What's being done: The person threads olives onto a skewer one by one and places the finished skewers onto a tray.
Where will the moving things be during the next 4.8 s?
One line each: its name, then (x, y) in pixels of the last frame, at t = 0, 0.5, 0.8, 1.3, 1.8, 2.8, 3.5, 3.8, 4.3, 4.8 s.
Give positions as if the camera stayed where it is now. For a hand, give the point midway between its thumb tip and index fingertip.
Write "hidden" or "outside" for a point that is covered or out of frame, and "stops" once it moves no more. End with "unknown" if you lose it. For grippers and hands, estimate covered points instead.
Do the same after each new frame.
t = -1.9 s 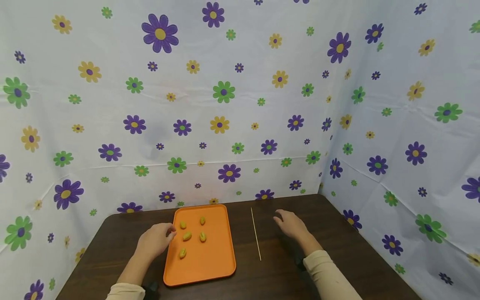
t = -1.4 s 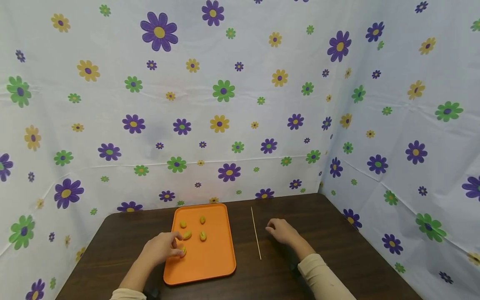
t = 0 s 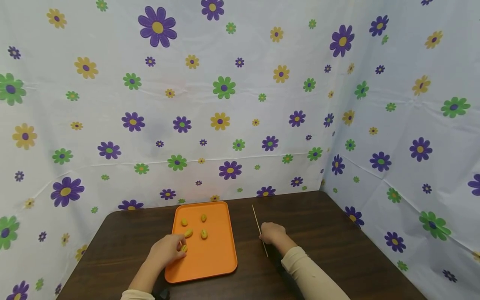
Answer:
thin wooden skewer: (260, 231) (262, 230) (264, 227) (269, 220) (273, 213) (259, 212) (252, 216) (249, 216) (248, 218) (246, 219)
green olive: (184, 248) (184, 248) (184, 249) (183, 247) (184, 243) (185, 237) (186, 234) (188, 233) (192, 231) (195, 229)
left hand: (183, 254) (184, 255) (183, 255) (183, 254) (183, 248) (187, 239) (189, 238) (190, 236) (195, 235) (196, 234)
right hand: (262, 240) (265, 239) (268, 238) (274, 229) (282, 222) (280, 216) (274, 219) (272, 219) (271, 219) (268, 219)

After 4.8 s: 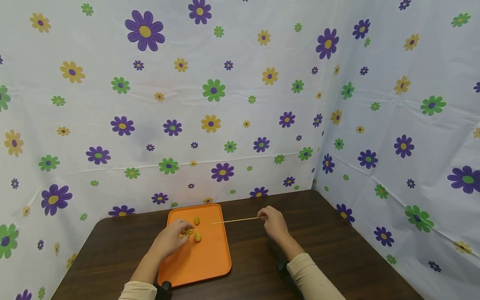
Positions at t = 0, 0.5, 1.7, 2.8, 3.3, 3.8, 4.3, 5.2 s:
thin wooden skewer: (239, 220) (235, 219) (229, 222) (229, 223) (228, 223) (228, 225) (228, 227) (223, 230)
green olive: (187, 232) (190, 227) (196, 229) (198, 229) (198, 229) (199, 230) stops
left hand: (189, 237) (191, 233) (196, 233) (198, 234) (199, 233) (202, 235) stops
right hand: (261, 219) (259, 218) (254, 221) (252, 221) (250, 221) (251, 223) (250, 225) (247, 228)

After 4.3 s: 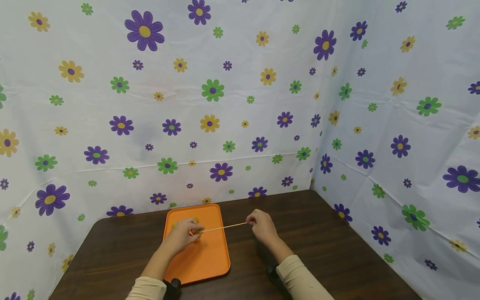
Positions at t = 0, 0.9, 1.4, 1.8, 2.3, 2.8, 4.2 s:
thin wooden skewer: (227, 227) (222, 230) (220, 229) (220, 230) (219, 229) (219, 230) (216, 232)
right hand: (249, 225) (246, 228) (244, 228) (243, 229) (242, 228) (242, 230) (239, 231)

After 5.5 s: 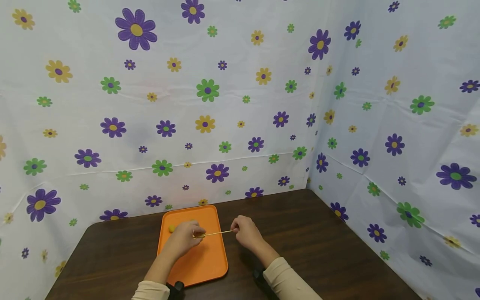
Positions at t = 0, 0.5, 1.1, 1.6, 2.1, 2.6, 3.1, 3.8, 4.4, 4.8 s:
green olive: (200, 236) (201, 236) (202, 236) (204, 236) (205, 237) (207, 237) (209, 237) stops
left hand: (203, 241) (203, 241) (205, 241) (207, 241) (208, 242) (210, 242) stops

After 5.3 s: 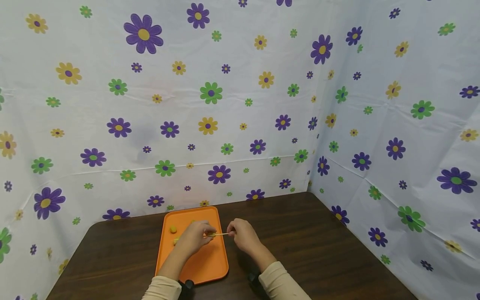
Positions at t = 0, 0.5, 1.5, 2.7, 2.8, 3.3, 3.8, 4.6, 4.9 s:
thin wooden skewer: (206, 236) (209, 235) (221, 232) (227, 230) (226, 230) stops
green olive: (211, 235) (214, 234) (229, 231) (234, 229) (234, 229) stops
left hand: (213, 240) (212, 237) (191, 239) (196, 242) (196, 241) (193, 240) stops
right hand: (228, 237) (231, 236) (245, 232) stops

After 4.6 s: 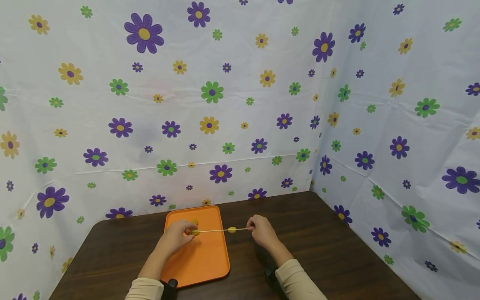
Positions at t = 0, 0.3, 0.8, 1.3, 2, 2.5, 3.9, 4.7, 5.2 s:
thin wooden skewer: (224, 230) (224, 230) (223, 231) (222, 232) (221, 233) (220, 233) (216, 236) stops
green olive: (232, 229) (231, 229) (230, 229) (230, 231) (228, 232) (228, 233) (224, 234) stops
green olive: (196, 232) (196, 232) (197, 234) (199, 234) (199, 235) (201, 236) (203, 238) stops
left hand: (194, 237) (195, 237) (196, 238) (198, 239) (199, 240) (200, 241) (203, 243) stops
right hand: (248, 232) (248, 232) (247, 232) (247, 233) (245, 234) (244, 234) (242, 237) stops

